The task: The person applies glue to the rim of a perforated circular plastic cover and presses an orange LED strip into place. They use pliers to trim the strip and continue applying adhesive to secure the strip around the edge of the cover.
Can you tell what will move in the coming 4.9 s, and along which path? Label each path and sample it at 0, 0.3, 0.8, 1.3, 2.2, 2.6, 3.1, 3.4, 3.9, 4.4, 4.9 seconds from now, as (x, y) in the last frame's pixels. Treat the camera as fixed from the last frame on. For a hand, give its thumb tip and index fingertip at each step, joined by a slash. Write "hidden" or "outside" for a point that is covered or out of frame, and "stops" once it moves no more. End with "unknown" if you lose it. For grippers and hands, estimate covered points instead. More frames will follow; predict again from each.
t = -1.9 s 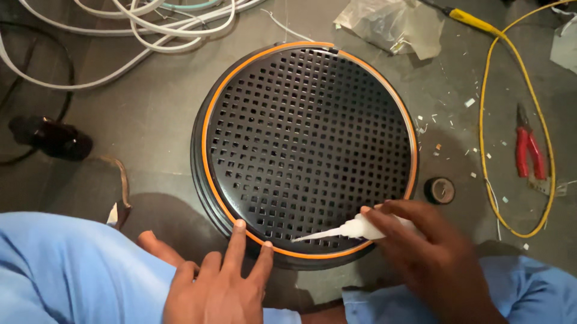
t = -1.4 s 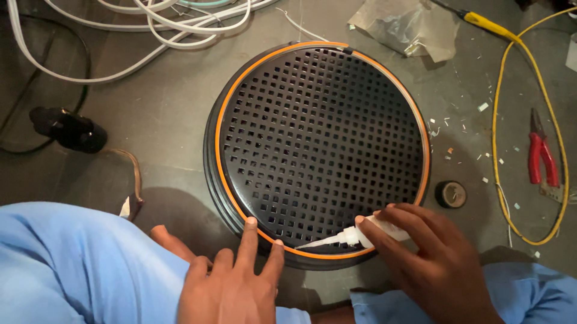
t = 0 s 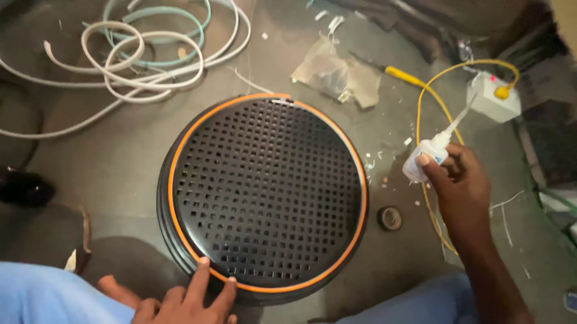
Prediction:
white glue bottle with long nozzle: (429, 157) (416, 160) (408, 170) stops
black perforated round cover with orange LED strip: (268, 193) (268, 193) (268, 193) (268, 193) (276, 192) (278, 188) (287, 191) (290, 195) (291, 196) (291, 197) (298, 194)
left hand: (224, 317)/(227, 278) (226, 309)/(228, 273) (225, 318)/(228, 274) (208, 304)/(218, 274) (202, 242)/(168, 231) (201, 241)/(183, 238) (224, 249)/(192, 226) (224, 242)/(200, 221) (210, 232)/(201, 221) (208, 230)/(202, 219) (212, 235)/(196, 206)
right hand: (424, 163)/(433, 151) (407, 167)/(420, 163) (404, 190)/(424, 199) (317, 258)/(342, 231) (333, 257)/(351, 250) (345, 256)/(352, 251) (319, 272)/(314, 257) (318, 275)/(322, 251) (316, 277)/(323, 250) (315, 276)/(322, 251) (315, 279)/(335, 252)

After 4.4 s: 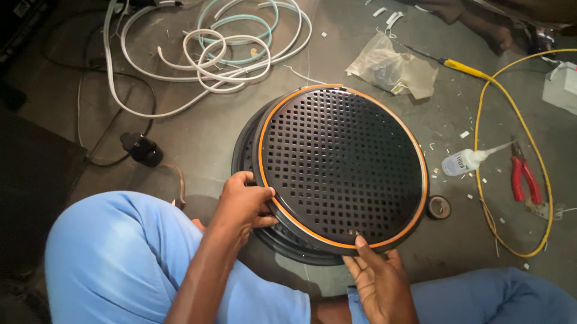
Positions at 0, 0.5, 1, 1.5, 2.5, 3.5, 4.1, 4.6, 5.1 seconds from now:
black perforated round cover with orange LED strip: (343, 167) (350, 164) (373, 154) (384, 150) (383, 151) (376, 163) (380, 163) (377, 162) (375, 168)
left hand: (271, 190)/(266, 182) (274, 194)/(262, 171) (278, 203)/(269, 182) (278, 200)/(271, 186) (279, 200)/(272, 187) (271, 187)/(272, 191) (270, 184)/(271, 191) stops
right hand: (361, 243)/(369, 224) (361, 240)/(382, 223) (378, 237)/(415, 215) (374, 243)/(426, 209) (375, 242)/(428, 212) (379, 244)/(418, 215) (388, 253)/(417, 225) (390, 249)/(424, 221) (394, 255)/(413, 231)

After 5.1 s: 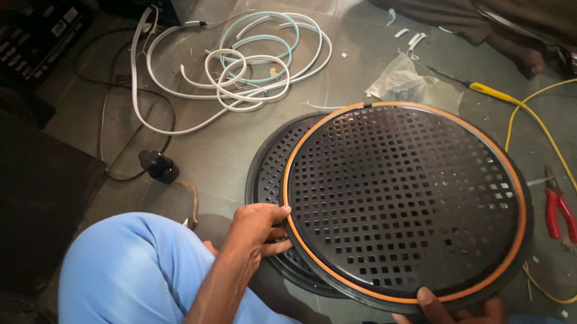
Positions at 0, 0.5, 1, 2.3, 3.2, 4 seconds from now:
black perforated round cover with orange LED strip: (405, 202) (356, 195) (348, 192) (339, 189) (363, 193) (398, 200)
left hand: (287, 208)/(289, 214) (271, 203)/(267, 209) (265, 204)/(261, 206) (266, 200)/(259, 208) (273, 214)/(269, 199) (282, 229)/(279, 221)
right hand: (422, 299)/(446, 276) (393, 283)/(400, 272) (372, 268)/(386, 273) (335, 246)/(341, 228) (440, 245)/(447, 230) (481, 258)/(512, 245)

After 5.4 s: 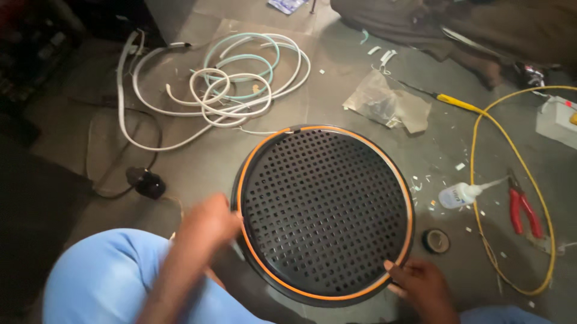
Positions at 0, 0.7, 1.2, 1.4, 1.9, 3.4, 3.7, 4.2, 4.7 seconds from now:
white glue bottle with long nozzle: (460, 195) (460, 195) (460, 195) (460, 195) (460, 195) (426, 176) (304, 189) (280, 186) (274, 182)
black perforated round cover with orange LED strip: (325, 213) (309, 203) stops
left hand: (239, 217)/(225, 215) (240, 178)/(238, 181) (249, 170)/(247, 164) (245, 168)/(244, 168) (240, 172)/(239, 174) (238, 183)/(235, 184) (235, 180)/(234, 186) (251, 172)/(251, 169) (252, 168)/(252, 165)
right hand: (392, 266)/(397, 273) (249, 247)/(248, 225) (247, 243)/(239, 223) (253, 240)/(242, 224) (248, 251)/(243, 235) (420, 176)/(427, 168) (303, 200)/(301, 177) (293, 198)/(265, 177) (285, 197)/(259, 176)

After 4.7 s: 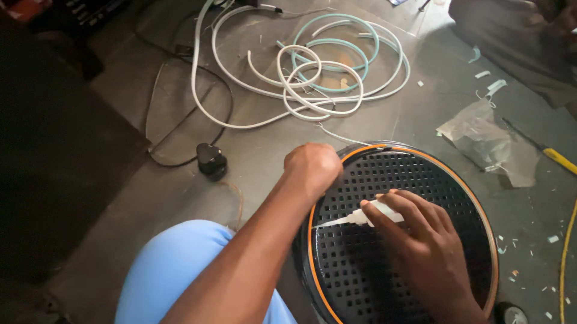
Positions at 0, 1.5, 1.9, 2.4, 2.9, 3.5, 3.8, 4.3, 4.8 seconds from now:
white glue bottle with long nozzle: (379, 213) (408, 200) (388, 189) (387, 189) (431, 218) outside (572, 275) (561, 276) (561, 276)
left hand: (332, 175)/(329, 170) (319, 184)/(317, 191) (317, 186)/(315, 179) (317, 186)/(317, 175) (319, 190)/(313, 174) (316, 187)/(309, 191) (314, 190)/(304, 192) (317, 188)/(308, 192) (313, 189)/(309, 193)
right hand: (387, 235)/(368, 204) (396, 213)/(395, 187) (390, 205)/(376, 179) (394, 209)/(375, 179) (425, 230)/(431, 206) (569, 247)/outside (568, 275)/outside (538, 288)/(557, 316) (469, 272)/(502, 282)

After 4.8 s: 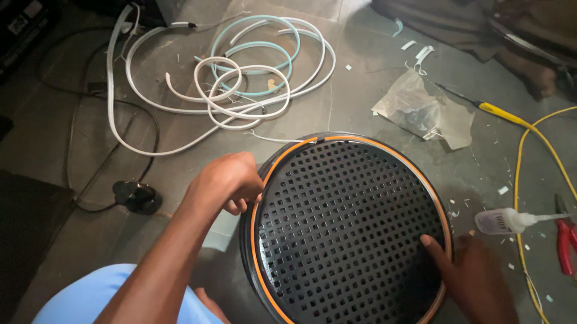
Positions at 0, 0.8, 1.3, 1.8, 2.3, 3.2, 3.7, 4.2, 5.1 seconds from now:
black perforated round cover with orange LED strip: (352, 234) (374, 219) (375, 220) (372, 234) (370, 242) (358, 237) (355, 228) stops
left hand: (251, 196)/(249, 201) (258, 184)/(251, 173) (263, 184)/(255, 171) (255, 188)/(251, 187) (256, 194)/(247, 192) (261, 197)/(251, 196) (261, 199)/(251, 194) (260, 191)/(252, 188) (316, 140)/(310, 135)
right hand: (425, 237)/(458, 238) (445, 235)/(477, 249) (450, 234)/(475, 247) (447, 235)/(475, 242) (442, 236)/(467, 250) (424, 235)/(439, 248) (347, 171)/(349, 156) (321, 141)/(312, 133) (390, 219)/(388, 209)

